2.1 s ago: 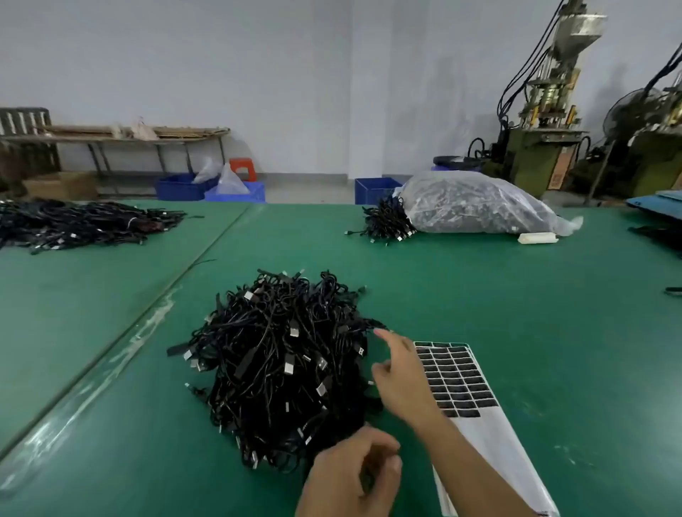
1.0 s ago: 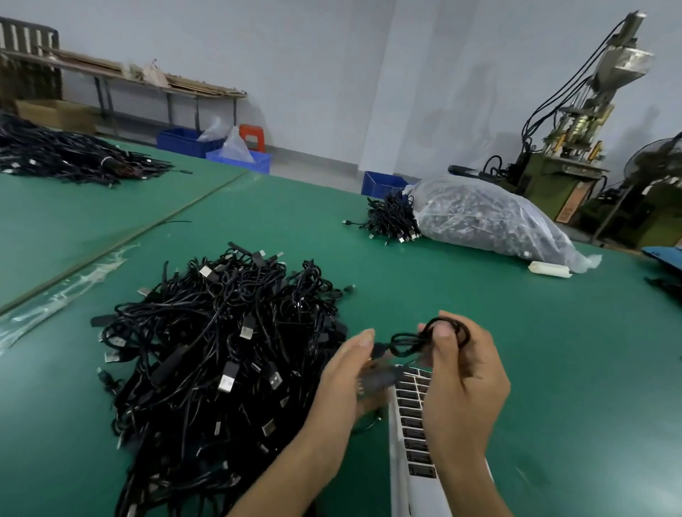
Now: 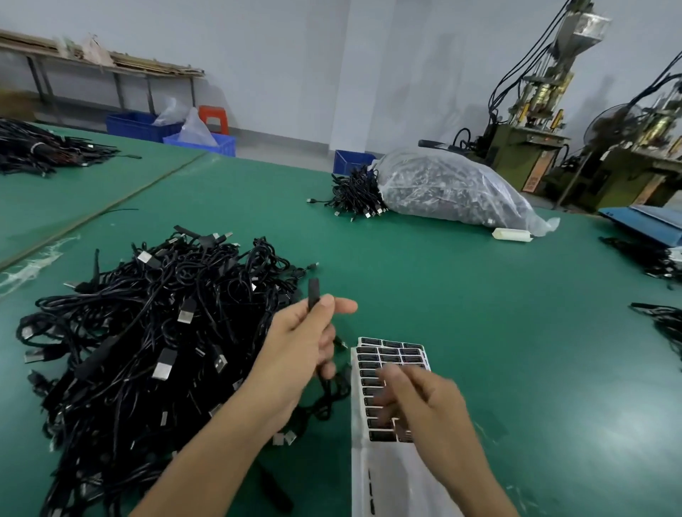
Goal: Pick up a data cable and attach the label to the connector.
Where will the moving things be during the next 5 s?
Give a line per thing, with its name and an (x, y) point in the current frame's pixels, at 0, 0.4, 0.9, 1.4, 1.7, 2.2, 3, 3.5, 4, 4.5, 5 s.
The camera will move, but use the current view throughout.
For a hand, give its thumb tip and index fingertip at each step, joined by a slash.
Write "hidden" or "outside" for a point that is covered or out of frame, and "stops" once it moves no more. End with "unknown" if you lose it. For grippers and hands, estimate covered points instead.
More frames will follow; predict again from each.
black bundled USB data cable: (324, 378) (396, 349) (352, 339) (347, 346) (358, 359) (357, 366) (354, 366) (350, 363) (347, 360) (316, 345) (322, 346)
partly used white sheet of black labels: (396, 437) (407, 436) (410, 408) (379, 387) (384, 396) (379, 404) (373, 414) stops
left hand: (324, 298)/(355, 308) (387, 343)/(396, 347) (343, 334)/(355, 337) (345, 354)/(347, 323) (363, 368)/(360, 372) (364, 374)/(361, 391) (382, 403)/(349, 398) (375, 402)/(343, 394) (366, 394)/(335, 392) (346, 379)/(320, 374) (350, 369)/(322, 373)
right hand: (381, 370)/(376, 391) (407, 430)/(444, 391) (421, 389)/(427, 393) (385, 371)/(393, 357) (388, 372)/(400, 365) (384, 380)/(397, 374) (378, 387)/(380, 378) (375, 388)/(376, 383) (375, 384)/(389, 375) (396, 389)/(421, 348) (363, 389)/(364, 388)

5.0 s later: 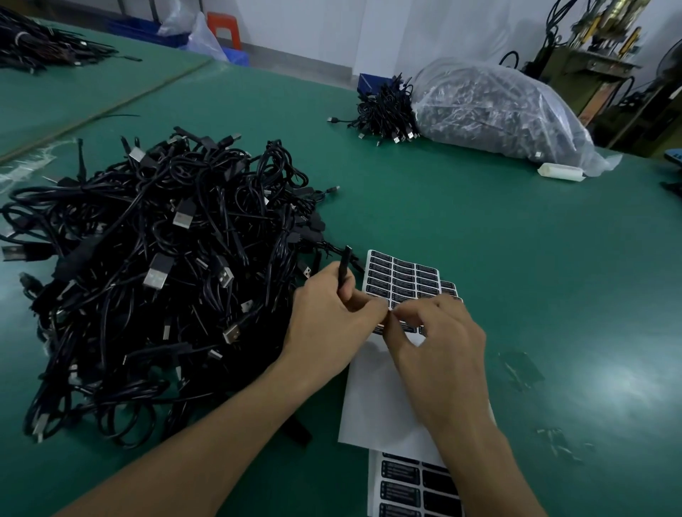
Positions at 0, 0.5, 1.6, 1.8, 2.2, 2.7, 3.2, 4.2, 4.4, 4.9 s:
black bundled USB data cable: (343, 270) (346, 274) (404, 301) (405, 301) (397, 283) (401, 295) (400, 291) (400, 295) stops
small black printed label: (390, 309) (405, 296) (455, 254) (455, 252) (423, 283) (414, 285) (411, 285) (408, 289) stops
left hand: (374, 298)/(343, 299) (389, 309)/(349, 298) (395, 308)/(387, 326) (397, 308)/(393, 328) (387, 293)/(391, 315) (391, 306)/(411, 305) (392, 301)/(407, 303) (396, 313)/(408, 309) stops
right hand: (386, 320)/(388, 319) (406, 299)/(402, 301) (424, 296)/(453, 255) (424, 295)/(451, 253) (424, 296)/(416, 295) (414, 291)/(406, 289) (413, 291)/(404, 298) stops

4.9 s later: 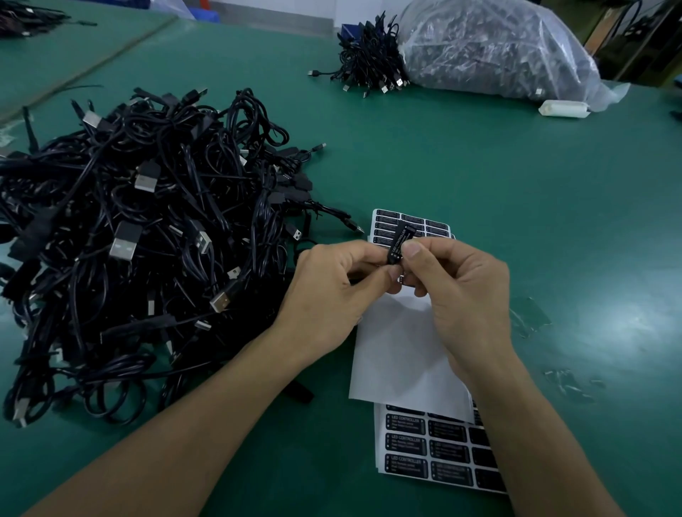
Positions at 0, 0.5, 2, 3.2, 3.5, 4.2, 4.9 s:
left hand: (393, 270)/(402, 265) (396, 270)/(403, 265) (389, 256)/(403, 264) (396, 262)/(408, 256) stops

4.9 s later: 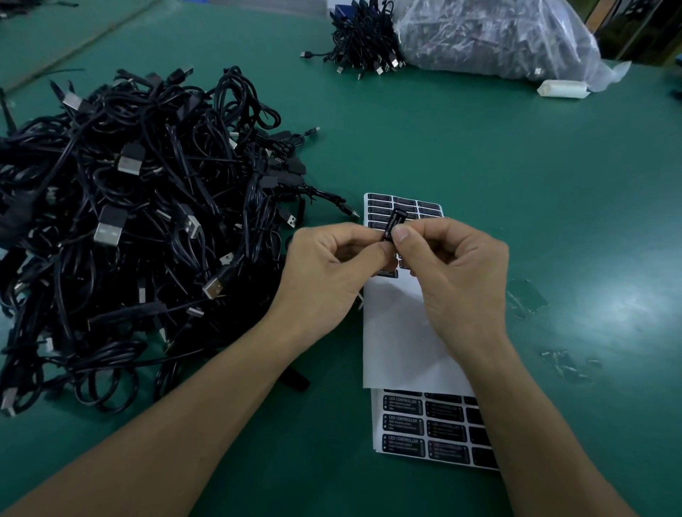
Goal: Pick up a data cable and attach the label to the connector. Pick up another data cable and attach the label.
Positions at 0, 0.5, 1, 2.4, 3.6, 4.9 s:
black bundled USB data cable: (391, 229) (389, 230) (389, 230) (360, 220) (489, 206) (489, 206)
black bundled USB data cable: hidden hidden hidden hidden (296, 160) (364, 208)
small black printed label: (395, 223) (393, 224) (392, 222) (318, 100) hidden hidden
left hand: (389, 244)/(401, 242) (387, 244)/(397, 244) (387, 243)/(396, 247) (286, 121)/(319, 145) (423, 343)/(412, 281) (291, 148)/(318, 159)
right hand: (397, 228)/(393, 236) (393, 229)/(393, 231) (391, 227)/(423, 216) (360, 226)/(347, 221) (318, 150)/(325, 159) (393, 261)/(386, 253)

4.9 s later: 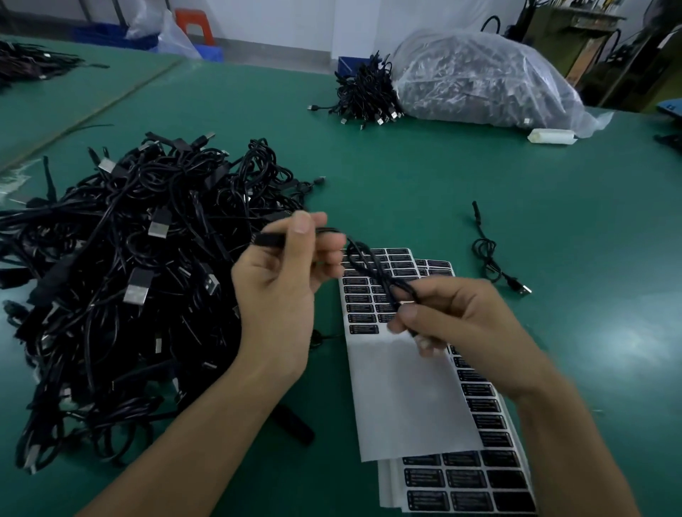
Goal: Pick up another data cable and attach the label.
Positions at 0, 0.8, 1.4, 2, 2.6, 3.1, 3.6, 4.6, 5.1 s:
black bundled USB data cable: (368, 265) (361, 267) (357, 277) (353, 276) (337, 269) (317, 255) (315, 256) (315, 254) (321, 259)
partly used white sheet of black labels: (394, 339) (399, 333) (407, 316) (399, 319) (394, 317) (409, 318) (400, 335) stops
small black printed label: (363, 329) (366, 328) (374, 312) (370, 312) (373, 306) (372, 294) (370, 291) (386, 276) (385, 275)
left hand: (302, 216)/(326, 222) (355, 266)/(359, 287) (400, 319)/(364, 300) (388, 315)/(349, 305) (380, 313)/(338, 298) (358, 294)/(322, 280) (362, 289)/(322, 278) (360, 266)/(337, 275) (375, 292)/(340, 279)
right hand: (396, 312)/(389, 306) (380, 319)/(413, 262) (390, 296)/(412, 265) (386, 300)/(393, 281) (384, 300)/(390, 286) (405, 302)/(414, 283) (366, 311)/(378, 293) (382, 284)/(381, 292) (386, 281)/(383, 285)

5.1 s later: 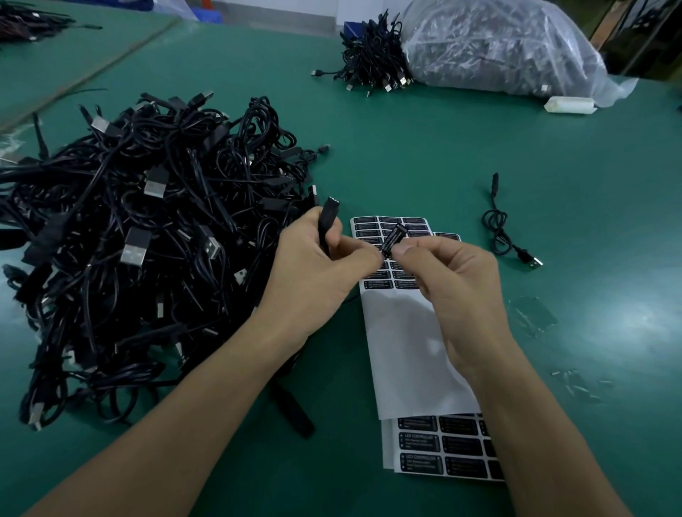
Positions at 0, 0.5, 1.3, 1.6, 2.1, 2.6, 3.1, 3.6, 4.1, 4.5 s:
black bundled USB data cable: (326, 222) (326, 221) (386, 241) (369, 257) (377, 292) (378, 296) (379, 296) (380, 298) (379, 300) (376, 304)
small black printed label: (393, 240) (388, 243) (422, 195) (429, 202) (392, 230) (390, 234) (391, 234) (388, 236) (391, 234) (389, 245)
left hand: (382, 257)/(346, 242) (374, 258)/(343, 243) (378, 248)/(389, 275) (370, 247)/(374, 263) (379, 253)/(391, 260) (379, 256)/(393, 266) (380, 260)/(391, 264) (380, 254)/(389, 265) (384, 253)/(389, 265) (387, 256)/(390, 268)
right hand: (393, 248)/(390, 251) (394, 241)/(390, 245) (392, 242)/(421, 199) (415, 226)/(428, 213) (396, 239)/(389, 242) (394, 244)/(388, 248) (394, 242)/(389, 249) (392, 243)/(386, 249) (384, 239)/(405, 224) (398, 230)/(395, 235)

